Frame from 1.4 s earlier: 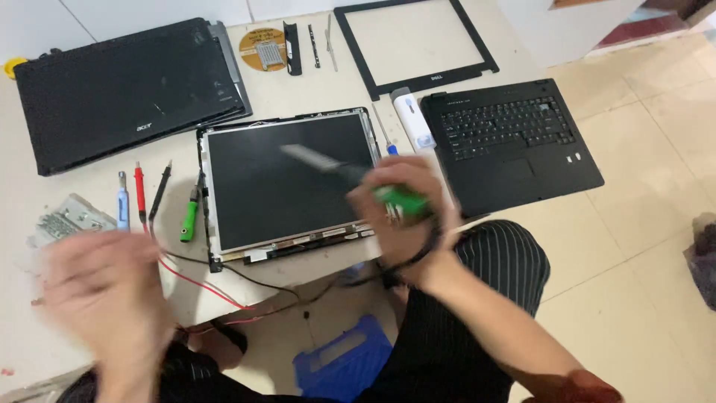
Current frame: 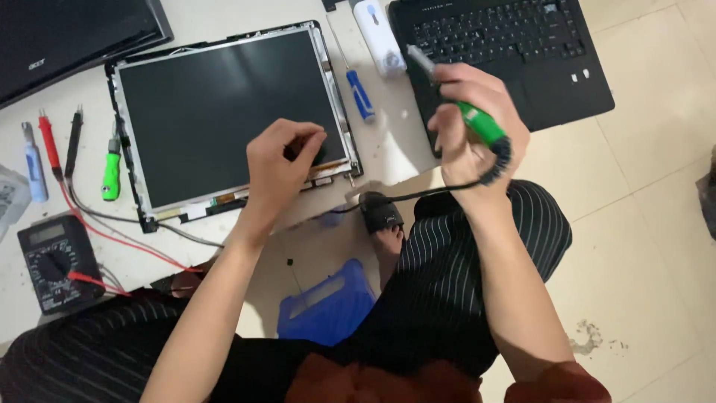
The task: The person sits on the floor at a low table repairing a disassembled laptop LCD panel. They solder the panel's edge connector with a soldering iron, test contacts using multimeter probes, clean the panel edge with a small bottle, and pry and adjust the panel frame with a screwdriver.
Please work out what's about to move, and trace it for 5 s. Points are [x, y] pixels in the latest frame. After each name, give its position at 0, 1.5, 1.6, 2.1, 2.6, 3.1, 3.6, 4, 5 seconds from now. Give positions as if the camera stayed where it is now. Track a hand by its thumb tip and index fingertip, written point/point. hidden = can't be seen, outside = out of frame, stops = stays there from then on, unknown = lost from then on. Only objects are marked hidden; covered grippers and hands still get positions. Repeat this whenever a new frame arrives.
green-handled soldering iron: [456, 98] [443, 122] [441, 121] [426, 111] [407, 105] [408, 120] [439, 190] [415, 215] [400, 217]
left hand: [320, 134]/[321, 134] [323, 143]/[327, 148] [329, 144]/[330, 149] [335, 147]/[338, 146] [335, 145]/[341, 140] [336, 146]/[343, 131] [340, 144]/[345, 129] stops
right hand: [455, 105]/[446, 92] [460, 98]/[440, 99] [456, 100]/[442, 101] [430, 89]/[419, 95] [409, 79]/[395, 94] [386, 119]/[399, 109] [418, 176]/[437, 176] [403, 202]/[393, 200] [386, 205]/[390, 200]

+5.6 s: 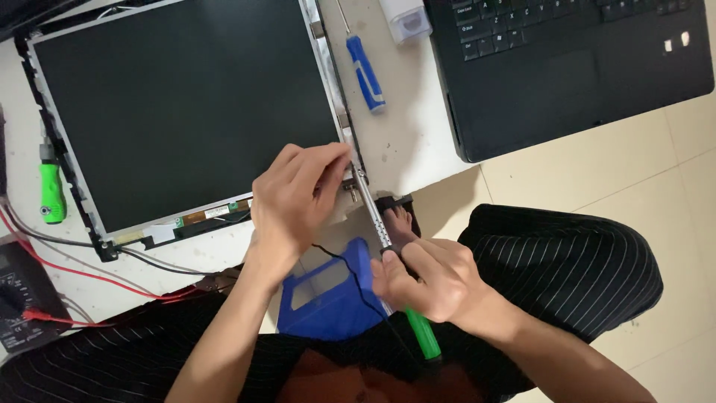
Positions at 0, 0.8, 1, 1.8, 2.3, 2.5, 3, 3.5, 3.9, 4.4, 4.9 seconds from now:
green-handled soldering iron: [401, 278] [420, 267] [418, 263] [402, 258] [394, 266] [391, 267] [394, 267] [408, 263] [410, 252] [400, 249] [400, 248]
thin solder wire: hidden [327, 151] [329, 154] [334, 156] [335, 151] [335, 149] [337, 143] [314, 138] stops
left hand: [344, 159]/[353, 149] [332, 141]/[338, 139] [334, 141]/[340, 139] [333, 144]/[341, 140] [338, 139]/[346, 138] [337, 149]/[347, 143] [326, 138]/[335, 140] [325, 128]/[325, 130] stops
right hand: [388, 251]/[389, 262] [400, 241]/[406, 239] [401, 237]/[408, 235] [387, 230]/[390, 234] [380, 237]/[385, 253] [378, 236]/[381, 251] [379, 243]/[384, 250] [390, 238]/[393, 242] [389, 228]/[397, 227] [378, 228]/[387, 226] [377, 226]/[388, 224]

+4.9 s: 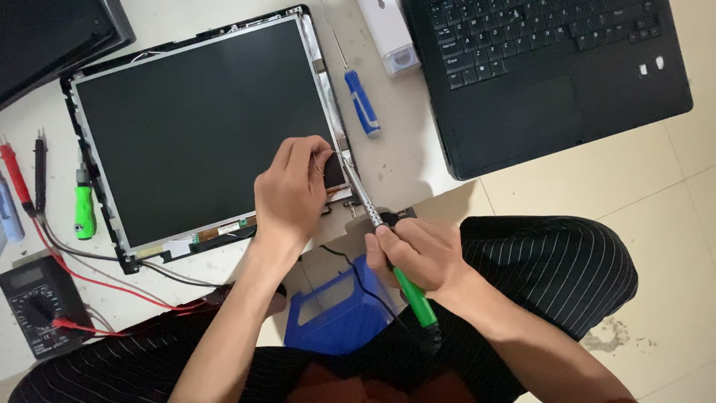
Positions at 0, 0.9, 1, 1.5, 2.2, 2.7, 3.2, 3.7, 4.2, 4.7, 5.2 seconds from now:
thin solder wire: [318, 161] [318, 162] [318, 162] [318, 161] [320, 160] [329, 164] [329, 164] [330, 165] [331, 162] stops
right hand: [371, 237]/[380, 236] [373, 236]/[378, 237] [372, 234]/[378, 237] [372, 234]/[378, 239] [373, 235]/[379, 242] [373, 235]/[379, 244] [369, 235]/[377, 242] [366, 244]/[372, 249] stops

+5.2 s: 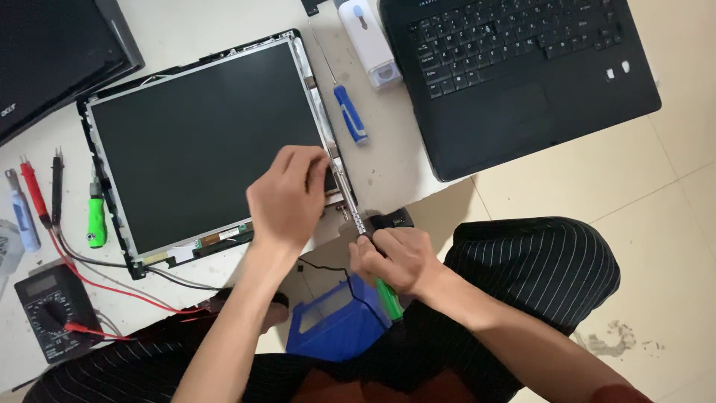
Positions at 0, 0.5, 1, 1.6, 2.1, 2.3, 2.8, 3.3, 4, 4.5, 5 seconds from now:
green-handled soldering iron: [371, 257] [370, 259] [371, 257] [369, 258] [378, 253] [396, 247] [388, 253] [326, 260] [332, 256] [350, 251] [343, 255]
thin solder wire: [324, 165] [323, 165] [323, 164] [321, 165] [272, 182] [265, 205] [212, 264] outside hidden hidden outside
left hand: [323, 158]/[325, 159] [331, 154]/[330, 157] [312, 156]/[316, 161] [314, 161]/[317, 166] [289, 174]/[293, 176] [283, 197]/[287, 198] [191, 258]/[204, 263] outside outside outside [50, 344]/[49, 351]
right hand: [360, 242]/[362, 250] [359, 243]/[362, 253] [359, 244]/[364, 252] [357, 243]/[360, 250] [370, 238]/[372, 251] [378, 234]/[381, 231] [364, 233]/[369, 217] [301, 243]/[310, 228] [307, 239]/[313, 227] [327, 232]/[333, 222] [319, 233]/[323, 229]

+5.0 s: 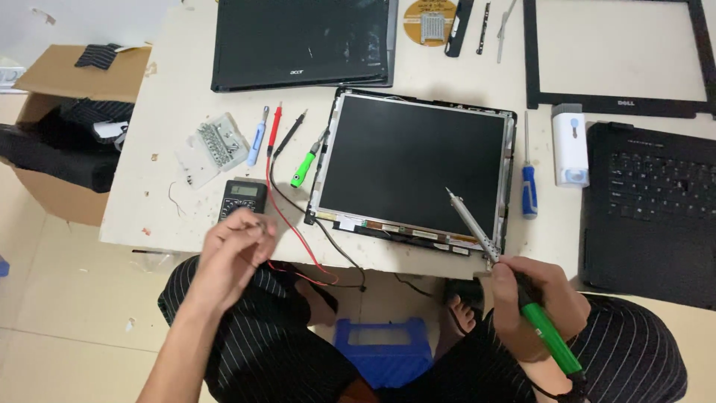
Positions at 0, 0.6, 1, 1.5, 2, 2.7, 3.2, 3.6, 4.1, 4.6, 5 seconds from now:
green-handled soldering iron: [518, 291] [594, 294] [599, 293] [530, 288] [446, 283] [430, 278] [435, 273] [413, 264] [292, 250] [292, 206] [291, 192]
small green screwdriver: [308, 161] [308, 161] [308, 161] [308, 161] [312, 152] [312, 152] [315, 145] stops
red multimeter probe: [275, 127] [275, 127] [275, 127] [275, 127] [275, 127] [275, 127] [275, 127] [274, 126] [274, 129] [298, 130] [290, 126]
black multimeter probe: [291, 132] [291, 132] [291, 132] [291, 132] [291, 132] [291, 132] [291, 132] [291, 145] [293, 148] [299, 137] [292, 133]
left hand: [260, 233]/[260, 238] [192, 193]/[196, 195] [202, 189]/[196, 191] [232, 189]/[233, 181] [293, 177]/[297, 161] [298, 179]/[299, 167] [292, 197]/[297, 189] [275, 220]/[279, 230] [253, 195]/[268, 191] [285, 156]/[276, 142] [278, 154]/[270, 147]
right hand: [506, 264]/[508, 263] [591, 265]/[586, 265] [594, 268]/[595, 266] [515, 265]/[528, 261] [425, 268]/[432, 260] [409, 267]/[415, 255] [417, 262]/[423, 250] [403, 268]/[401, 245] [286, 253]/[277, 241] [293, 205]/[282, 195] [293, 196]/[284, 187]

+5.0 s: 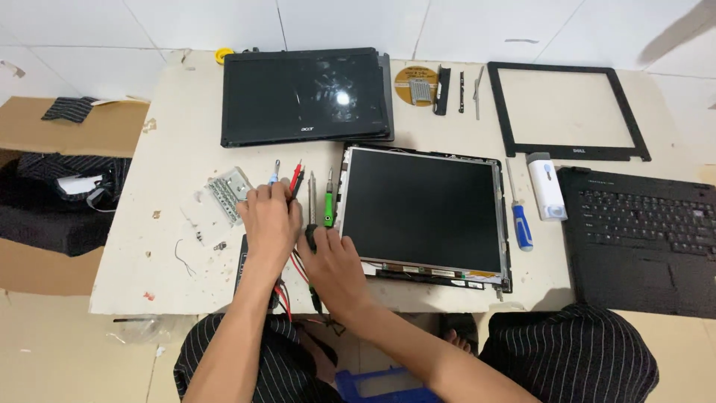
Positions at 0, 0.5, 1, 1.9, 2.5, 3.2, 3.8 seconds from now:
green-handled soldering iron: [312, 242] [314, 220] stops
blue-handled screwdriver: [518, 209] [518, 209] [518, 209] [516, 212] [548, 205] [556, 266] [535, 261]
left hand: [294, 205]/[286, 199] [294, 205]/[289, 198] [297, 206]/[292, 198] [325, 221]/[320, 207] [434, 285]/[443, 276] [448, 289]/[446, 269] [429, 291]/[423, 273]
right hand: [315, 245]/[306, 237] [317, 216]/[308, 206] [367, 268]/[349, 256] [529, 250]/[529, 232] [557, 226]/[558, 216] [614, 243]/[586, 255] [598, 239]/[561, 250]

